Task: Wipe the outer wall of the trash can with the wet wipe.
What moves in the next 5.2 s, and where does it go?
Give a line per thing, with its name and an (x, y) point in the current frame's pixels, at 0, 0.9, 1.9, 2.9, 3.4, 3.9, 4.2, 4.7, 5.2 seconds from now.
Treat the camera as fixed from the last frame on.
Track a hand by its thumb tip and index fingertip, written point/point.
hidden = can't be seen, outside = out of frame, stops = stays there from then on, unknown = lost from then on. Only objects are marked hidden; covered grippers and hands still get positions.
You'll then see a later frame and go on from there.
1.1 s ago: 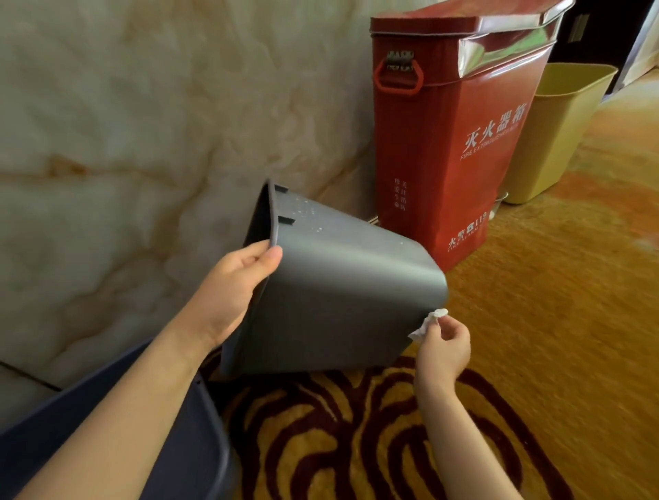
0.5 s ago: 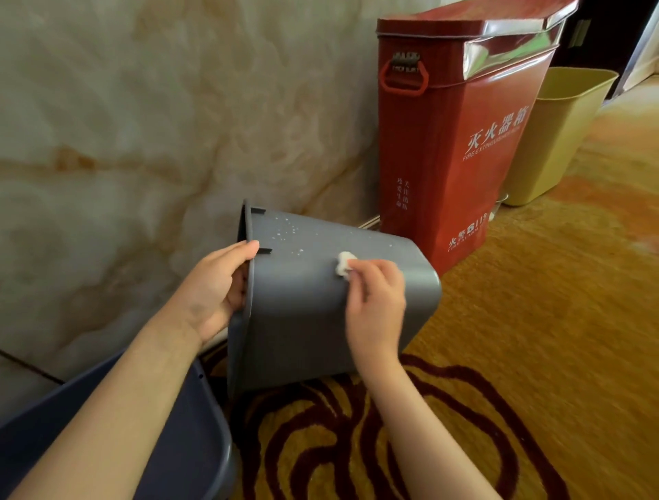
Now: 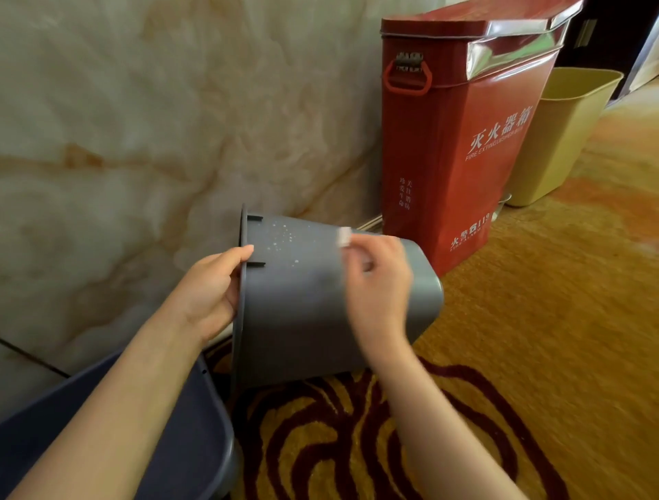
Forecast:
gray plastic trash can: (327, 295) (338, 299) (348, 295) (356, 307) (351, 298) (366, 306) (337, 297) (342, 297) (333, 307)
white wet wipe: (344, 238) (339, 242) (438, 252) (470, 310) (421, 330) (284, 246) (314, 244) (305, 259) (467, 392)
left hand: (254, 247)/(271, 254) (278, 242)/(298, 227) (291, 249)/(304, 230) (289, 249)/(311, 236) (288, 239)/(310, 228) (294, 246)/(314, 243) (281, 240)/(307, 232) (279, 236)/(303, 236) (265, 212)/(279, 233)
right hand: (355, 249)/(348, 240) (353, 247)/(345, 239) (444, 254)/(439, 251) (470, 312)/(467, 305) (424, 337)/(422, 320) (299, 250)/(290, 248) (334, 250)/(323, 242) (326, 262)/(312, 255) (466, 386)/(467, 380)

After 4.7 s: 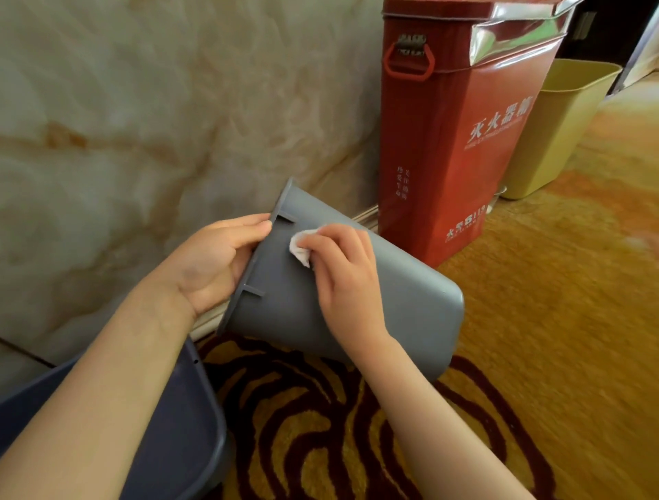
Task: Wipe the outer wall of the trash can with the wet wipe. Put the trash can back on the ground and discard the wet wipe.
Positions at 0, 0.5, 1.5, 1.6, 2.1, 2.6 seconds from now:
gray plastic trash can: (340, 287) (330, 296) (312, 310) (308, 315) (331, 310) (293, 286)
white wet wipe: (302, 246) (461, 382) (448, 355) (435, 384) (434, 360) (379, 198)
left hand: (275, 223)/(300, 223) (260, 197)/(275, 220) (249, 201)/(259, 242) (258, 207)/(262, 253) (268, 250)/(278, 256) (240, 315)/(249, 316)
right hand: (324, 250)/(309, 243) (461, 376)/(462, 370) (448, 355)/(437, 351) (434, 388)/(422, 385) (436, 359)/(426, 356) (375, 198)/(365, 194)

